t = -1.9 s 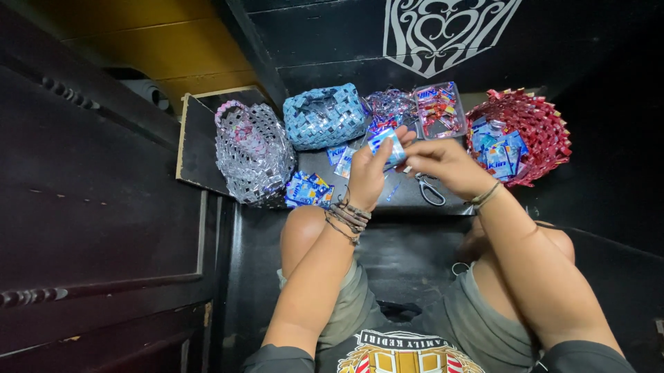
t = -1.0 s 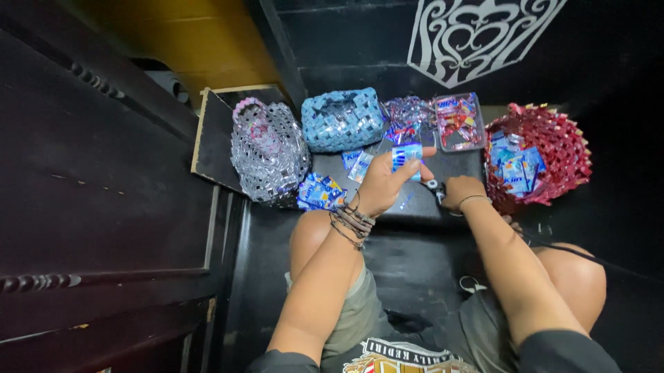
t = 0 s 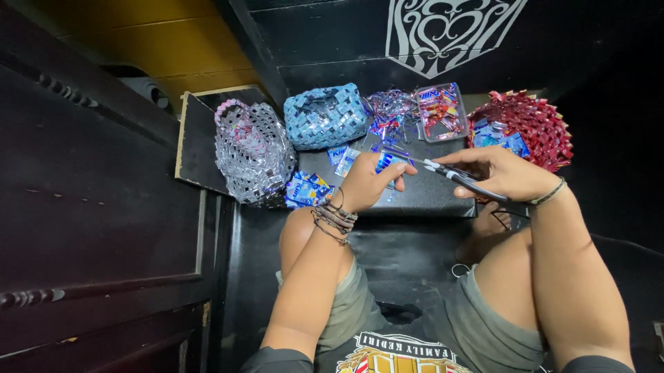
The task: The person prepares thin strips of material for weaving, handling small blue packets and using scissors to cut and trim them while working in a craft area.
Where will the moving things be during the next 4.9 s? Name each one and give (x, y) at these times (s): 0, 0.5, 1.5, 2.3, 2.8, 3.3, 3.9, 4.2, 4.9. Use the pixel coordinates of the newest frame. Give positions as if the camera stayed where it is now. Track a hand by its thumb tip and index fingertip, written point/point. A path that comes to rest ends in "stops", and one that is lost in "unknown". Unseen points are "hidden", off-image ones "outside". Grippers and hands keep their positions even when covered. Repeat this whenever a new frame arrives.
small blue Klin packet with silver lining: (391, 162) (392, 165) (390, 146) (383, 134) (403, 136) (416, 142) (418, 171) (426, 179) (385, 145)
black-handled scissors: (448, 173) (449, 175) (412, 172) stops
left hand: (402, 165)/(413, 175) (403, 167)/(415, 175) (409, 160)/(407, 136) (410, 149)/(401, 122) (429, 167)/(411, 112) (452, 181)/(423, 117) (442, 216)/(426, 146) (440, 230)/(433, 164) (380, 143)/(373, 131)
right hand: (456, 198)/(437, 169) (456, 198)/(441, 171) (415, 186)/(422, 166) (413, 127)/(403, 115) (422, 137)/(416, 142) (426, 130)/(428, 147) (431, 164)/(438, 178) (438, 168)/(444, 183) (393, 139)/(395, 150)

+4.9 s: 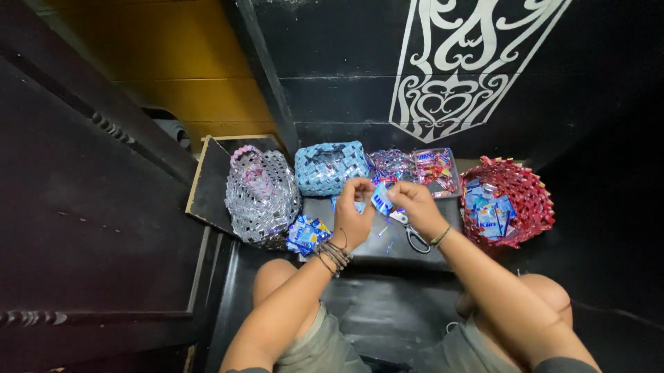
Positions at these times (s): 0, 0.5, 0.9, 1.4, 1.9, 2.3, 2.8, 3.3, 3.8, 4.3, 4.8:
left hand: (377, 197)/(371, 186) (379, 203)/(378, 186) (364, 209)/(377, 192) (365, 200)/(373, 192) (377, 199)/(377, 198) (366, 199)/(368, 196) (372, 205)/(373, 195) (366, 204)/(368, 195) (365, 202)/(369, 195) (375, 214)/(375, 207) (382, 207)/(380, 201)
right hand: (389, 194)/(391, 204) (394, 189)/(395, 200) (386, 200)/(390, 212) (376, 214)/(384, 196) (384, 203)/(383, 186) (397, 213)/(396, 198) (537, 306)/(563, 308) (531, 359)/(537, 366) (382, 215)/(392, 182) (379, 224)/(392, 196) (394, 213)/(394, 193)

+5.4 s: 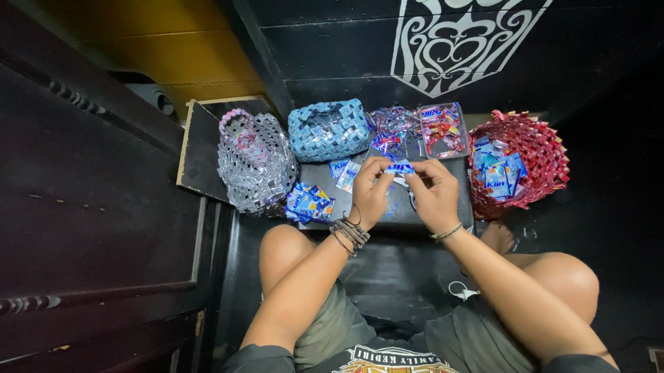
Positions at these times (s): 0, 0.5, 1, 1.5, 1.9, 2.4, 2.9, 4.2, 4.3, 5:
small blue Klin packet with silver lining: (399, 168) (399, 181) (395, 166) (393, 153) (392, 152) (394, 164) (384, 165) (384, 148) (384, 150) (389, 147)
left hand: (391, 171)/(399, 172) (390, 180)/(396, 177) (392, 164)/(393, 176) (382, 152)/(390, 155) (381, 154)/(385, 152) (382, 152)/(392, 158) (379, 148)/(388, 156) (384, 150)/(379, 166) (384, 150)/(381, 166) (395, 154)/(382, 165)
right hand: (408, 175)/(406, 169) (410, 176)/(407, 185) (401, 173)/(402, 156) (399, 162)/(397, 150) (404, 154)/(398, 159) (397, 170)/(399, 156) (397, 162)/(392, 169) (389, 160)/(393, 152) (390, 159)/(395, 156) (406, 150)/(399, 154)

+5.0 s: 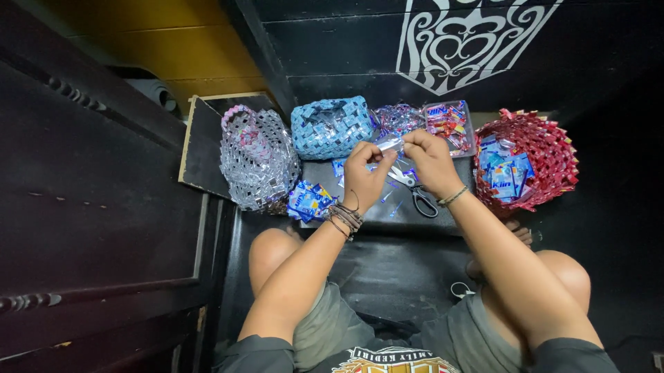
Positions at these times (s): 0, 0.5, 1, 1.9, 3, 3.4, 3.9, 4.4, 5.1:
left hand: (396, 152)/(383, 163) (389, 148)/(383, 165) (383, 146)/(379, 160) (395, 156)/(390, 160) (393, 154)/(385, 169) (378, 148)/(380, 164) (381, 148)/(376, 170) (387, 154)/(389, 161) (390, 154)/(387, 160)
right hand: (407, 148)/(400, 152) (399, 148)/(399, 151) (392, 158)/(397, 150) (401, 149)/(405, 145) (399, 158)/(401, 161) (391, 165)/(393, 159) (393, 164)/(393, 155) (395, 163)/(399, 151) (403, 161)/(402, 163)

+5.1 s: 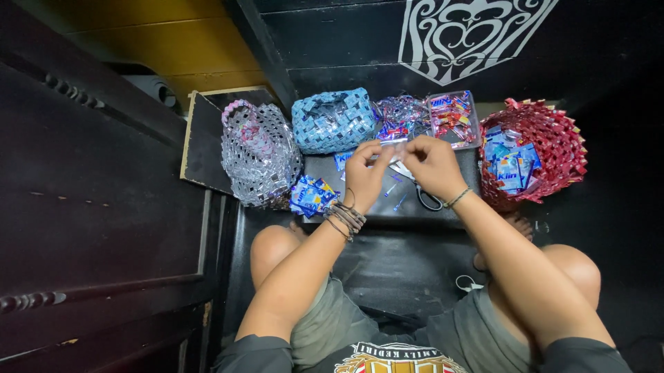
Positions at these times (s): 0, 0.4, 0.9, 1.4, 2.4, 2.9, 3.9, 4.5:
small blue Klin packet with silver lining: (394, 145) (402, 153) (394, 140) (402, 157) (401, 145) (403, 147) (401, 152) (398, 152)
left hand: (392, 149)/(389, 156) (397, 155)/(395, 163) (391, 148)/(390, 155) (398, 156)/(397, 155) (399, 155)/(394, 153) (397, 153)/(393, 150) (387, 147)/(388, 143) (386, 149)/(387, 143)
right hand: (405, 156)/(405, 159) (415, 147)/(414, 156) (406, 148)/(402, 147) (406, 166)/(410, 164) (405, 157)/(404, 140) (401, 161)/(412, 150) (413, 146)/(417, 141) (410, 147)/(406, 141)

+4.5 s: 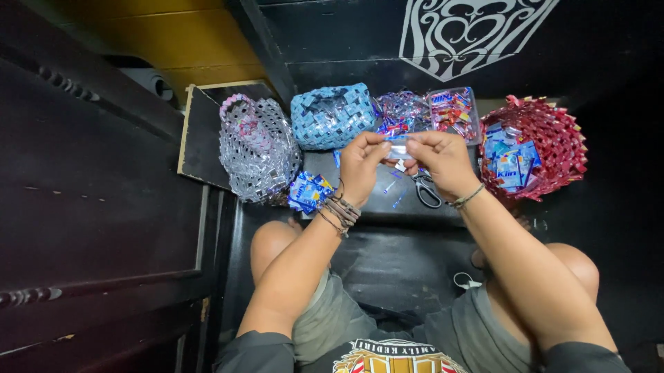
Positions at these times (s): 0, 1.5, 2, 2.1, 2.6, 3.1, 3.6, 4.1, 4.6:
right hand: (410, 144)/(406, 138) (408, 145)/(407, 149) (400, 153)/(404, 149) (402, 151)/(403, 150) (409, 141)/(407, 147) (410, 140)/(406, 147) (401, 146)/(402, 148) (407, 140)/(406, 146) (418, 134)/(409, 148)

